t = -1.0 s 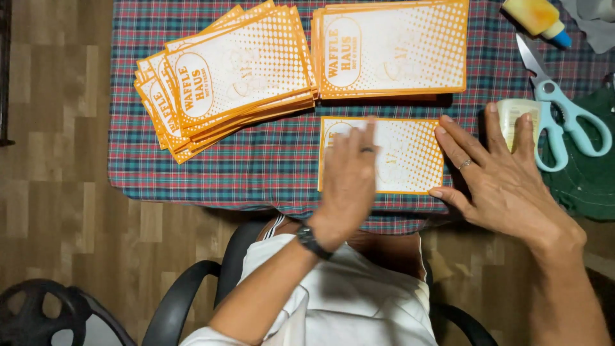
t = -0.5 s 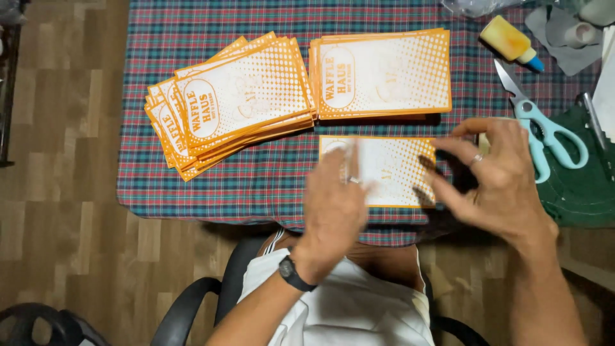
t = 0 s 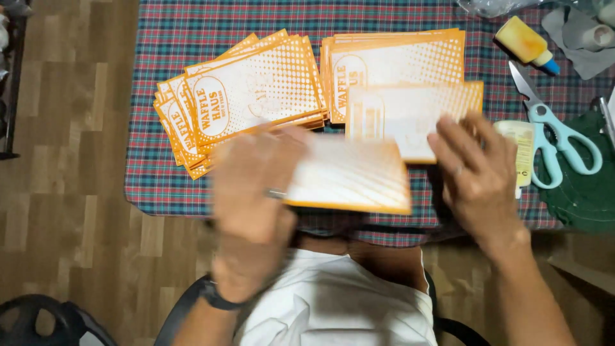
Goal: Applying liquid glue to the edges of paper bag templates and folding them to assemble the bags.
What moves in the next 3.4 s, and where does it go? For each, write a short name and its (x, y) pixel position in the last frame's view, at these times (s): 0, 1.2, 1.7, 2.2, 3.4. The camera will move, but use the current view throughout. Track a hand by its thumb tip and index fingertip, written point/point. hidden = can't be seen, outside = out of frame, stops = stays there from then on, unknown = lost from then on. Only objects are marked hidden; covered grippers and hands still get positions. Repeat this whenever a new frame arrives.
orange and white Waffle Haus paper bag: (413, 122) (408, 80) stops
orange and white Waffle Haus paper bag: (322, 173) (402, 167) (381, 162) (381, 163) (374, 143)
pale yellow glue bottle with red tip: (515, 155) (515, 155) (515, 155) (515, 155) (551, 155)
left hand: (271, 178)/(303, 142) (427, 216)/(405, 188) (406, 177)/(439, 161) (426, 214)/(415, 188) (422, 202)/(417, 133)
right hand: (442, 150)/(434, 136) (467, 198)/(450, 179) (448, 205)/(446, 186) (452, 200)/(446, 197) (515, 168)/(547, 138)

